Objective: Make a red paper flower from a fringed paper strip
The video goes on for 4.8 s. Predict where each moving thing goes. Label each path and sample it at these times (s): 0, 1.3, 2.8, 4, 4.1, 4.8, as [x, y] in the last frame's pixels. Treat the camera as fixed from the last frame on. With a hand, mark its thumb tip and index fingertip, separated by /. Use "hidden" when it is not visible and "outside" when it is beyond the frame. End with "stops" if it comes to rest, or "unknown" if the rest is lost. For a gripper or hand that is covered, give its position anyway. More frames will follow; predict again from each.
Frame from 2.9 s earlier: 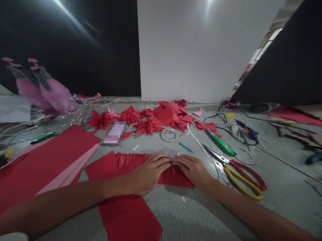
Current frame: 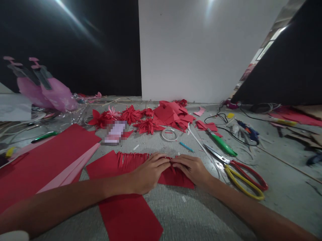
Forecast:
fringed red paper strip: [171, 175] [170, 175] [171, 175] [171, 175] [172, 177] [177, 175]
left hand: [158, 174]/[173, 166] [159, 174]/[174, 166] [159, 171]/[173, 166] [163, 174]/[173, 169] [165, 176]/[172, 172] [173, 170]/[182, 169]
right hand: [175, 163]/[169, 162] [176, 161]/[172, 162] [176, 163]/[180, 160] [180, 162]/[176, 158] [179, 161]/[176, 155] [185, 161]/[178, 159]

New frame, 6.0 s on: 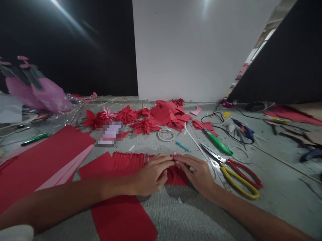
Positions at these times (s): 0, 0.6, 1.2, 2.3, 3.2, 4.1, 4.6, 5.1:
left hand: [167, 172]/[177, 165] [166, 171]/[179, 165] [167, 171]/[178, 165] [165, 170]/[177, 168] [164, 168]/[176, 165] [163, 168]/[177, 166] [162, 169]/[176, 168] [160, 167]/[173, 166]
right hand: [179, 162]/[173, 160] [179, 161]/[173, 161] [178, 161]/[172, 161] [178, 162]/[173, 162] [177, 162]/[172, 161] [176, 162]/[171, 162] [175, 163]/[172, 164] [175, 164]/[173, 167]

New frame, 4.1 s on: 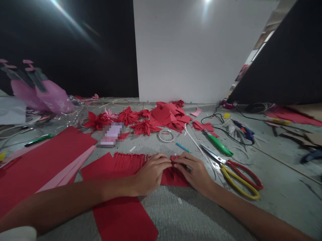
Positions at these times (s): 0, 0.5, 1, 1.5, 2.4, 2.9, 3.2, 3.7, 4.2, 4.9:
left hand: [163, 168]/[177, 166] [163, 169]/[176, 168] [161, 167]/[173, 166] [158, 166]/[170, 159] [165, 167]/[173, 163] [166, 169]/[175, 166] [168, 173]/[181, 170] [168, 173]/[181, 169] [168, 172]/[178, 165] [167, 171]/[176, 165]
right hand: [176, 163]/[171, 163] [175, 163]/[172, 165] [175, 164]/[174, 167] [174, 165]/[178, 169] [177, 163]/[170, 153] [179, 159]/[173, 157] [181, 158]/[176, 152] [181, 160]/[174, 157] [179, 162]/[174, 160] [178, 164]/[173, 161]

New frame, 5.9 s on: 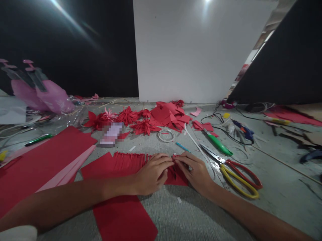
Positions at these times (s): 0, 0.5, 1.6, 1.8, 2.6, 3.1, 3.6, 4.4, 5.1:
left hand: [167, 171]/[178, 164] [164, 168]/[171, 170] [163, 167]/[170, 170] [163, 167]/[171, 169] [166, 170]/[174, 170] [168, 170]/[177, 167] [166, 172]/[177, 162] [166, 169]/[176, 163] [166, 171]/[177, 165]
right hand: [178, 161]/[173, 160] [177, 162]/[172, 161] [175, 164]/[177, 168] [174, 165]/[177, 163] [180, 159]/[175, 151] [184, 156]/[181, 149] [181, 160]/[174, 157] [178, 162]/[172, 160] [178, 162]/[171, 159]

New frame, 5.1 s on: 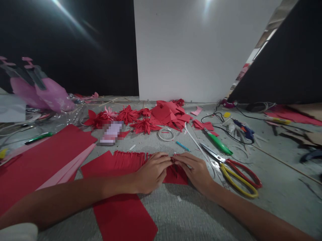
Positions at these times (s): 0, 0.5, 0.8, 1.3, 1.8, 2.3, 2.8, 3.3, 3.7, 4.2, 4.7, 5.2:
left hand: [166, 170]/[177, 164] [167, 172]/[178, 167] [167, 172]/[178, 166] [167, 171]/[176, 167] [165, 169]/[172, 171] [163, 167]/[169, 170] [165, 168]/[171, 170] [168, 173]/[179, 167] [166, 170]/[176, 162] stops
right hand: [178, 161]/[171, 158] [178, 160]/[172, 161] [178, 160]/[173, 162] [176, 161]/[174, 162] [175, 163]/[176, 165] [180, 160]/[172, 149] [181, 158]/[175, 150] [180, 160]/[175, 155] [180, 161]/[174, 156] [179, 161]/[172, 158] stops

